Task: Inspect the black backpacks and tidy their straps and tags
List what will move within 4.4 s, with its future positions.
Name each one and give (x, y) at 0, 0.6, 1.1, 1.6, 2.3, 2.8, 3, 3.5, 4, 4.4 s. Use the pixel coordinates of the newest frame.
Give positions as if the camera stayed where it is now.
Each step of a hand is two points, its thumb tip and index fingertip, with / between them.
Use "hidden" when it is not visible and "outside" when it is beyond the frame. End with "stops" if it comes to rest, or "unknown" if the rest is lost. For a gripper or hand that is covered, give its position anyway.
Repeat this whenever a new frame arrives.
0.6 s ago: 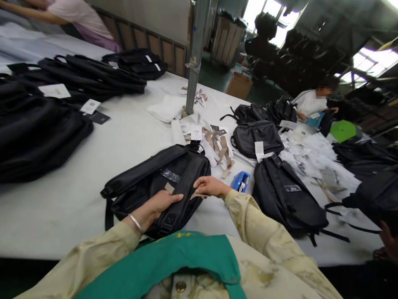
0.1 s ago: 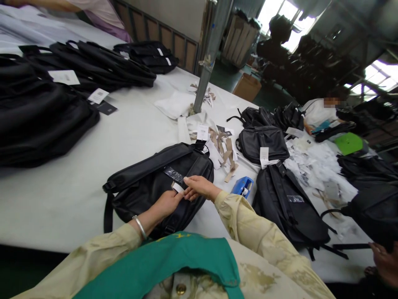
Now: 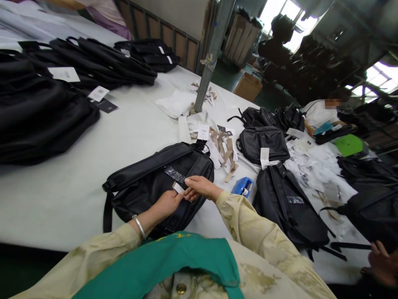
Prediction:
white and brown paper strip: (178, 189) (182, 190) (192, 193) (203, 201) (205, 206) (202, 209) (198, 206) (192, 200) stops
right hand: (184, 182)/(183, 184) (181, 195)/(181, 195) (182, 196)/(179, 190) (235, 193)/(234, 188) (236, 213)/(236, 213) (204, 203)/(203, 208) (192, 192)/(192, 196) (193, 193)/(190, 195) (190, 196)/(191, 199) (187, 195)/(196, 201)

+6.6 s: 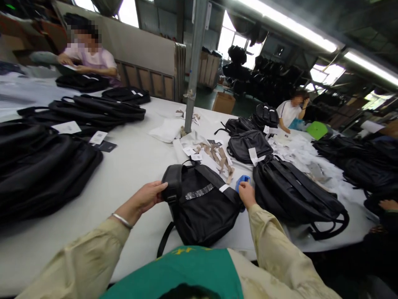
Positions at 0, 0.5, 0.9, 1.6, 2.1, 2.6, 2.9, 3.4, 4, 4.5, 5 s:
left hand: (169, 186)/(168, 188) (185, 187)/(182, 188) (190, 195)/(188, 197) (187, 184)/(186, 185) (190, 168)/(190, 169) (190, 166)/(190, 167) (189, 165)/(189, 167) (183, 155)/(188, 156) (169, 190)/(168, 197) (181, 223)/(179, 225) (182, 213)/(183, 212)
right hand: (236, 188)/(234, 187) (185, 212)/(184, 213) (188, 211)/(188, 215) (187, 205)/(186, 209) (190, 188)/(189, 190) (189, 187)/(189, 193) (187, 179)/(188, 183) (182, 204)/(186, 200) (184, 204)/(187, 204) (184, 206)/(179, 204) (209, 189)/(208, 180)

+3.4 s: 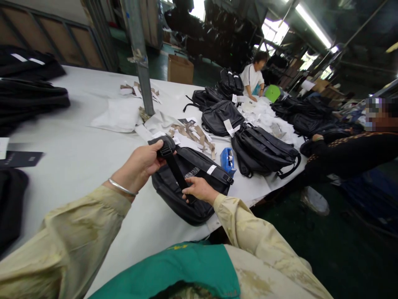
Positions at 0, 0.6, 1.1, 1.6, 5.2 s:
left hand: (162, 142)/(168, 142) (161, 184)/(163, 191) (184, 208)/(183, 211) (180, 199)/(180, 198) unknown
right hand: (179, 192)/(181, 187) (178, 191)/(181, 190) (178, 193)/(172, 193) (200, 169)/(196, 162) unknown

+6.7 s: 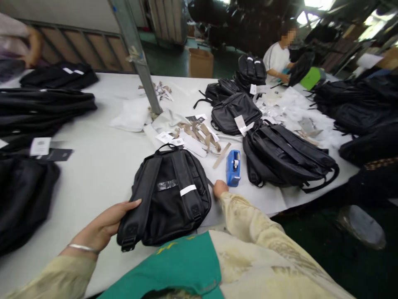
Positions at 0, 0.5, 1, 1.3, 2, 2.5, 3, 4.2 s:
black backpack: (168, 196) (168, 195) (164, 194) (164, 195) (160, 195) (157, 194) (161, 194) (161, 198)
white and brown paper strip: (211, 184) (150, 219) (168, 225) (156, 209) (164, 218) (147, 207) (140, 207) (142, 207)
left hand: (142, 206)/(144, 207) (138, 204)/(137, 208) (138, 204)/(136, 207) (141, 206)/(139, 207) (140, 208)/(142, 208) (135, 208)/(138, 212) (139, 209)/(138, 214) (138, 208)/(137, 217)
right hand: (214, 185)/(214, 184) (160, 217)/(159, 220) (145, 211)/(148, 213) (148, 200)/(147, 201) (139, 205)/(145, 199) (155, 205)/(157, 207) (155, 204)/(155, 205) (130, 207)/(133, 208)

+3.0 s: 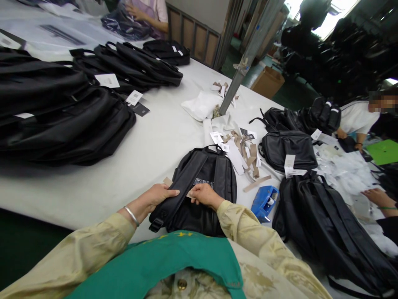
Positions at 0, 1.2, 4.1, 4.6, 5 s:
right hand: (191, 195)/(191, 196) (173, 185)/(175, 187) (229, 202)/(227, 206) (187, 190)/(187, 194) (184, 190)/(186, 195)

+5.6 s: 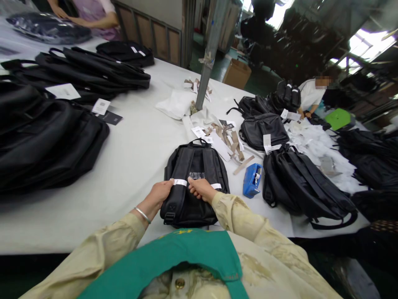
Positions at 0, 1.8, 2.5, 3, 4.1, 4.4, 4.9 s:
black backpack: (195, 184) (197, 187) (196, 176) (196, 174) (200, 178) (204, 177) (204, 177)
white and brown paper strip: (180, 182) (196, 171) stops
right hand: (187, 180)/(190, 188) (210, 206)/(204, 206) (218, 193)/(213, 187) (220, 193)/(213, 187) (224, 201)/(222, 199) (235, 203)/(233, 196) (197, 209)/(201, 203)

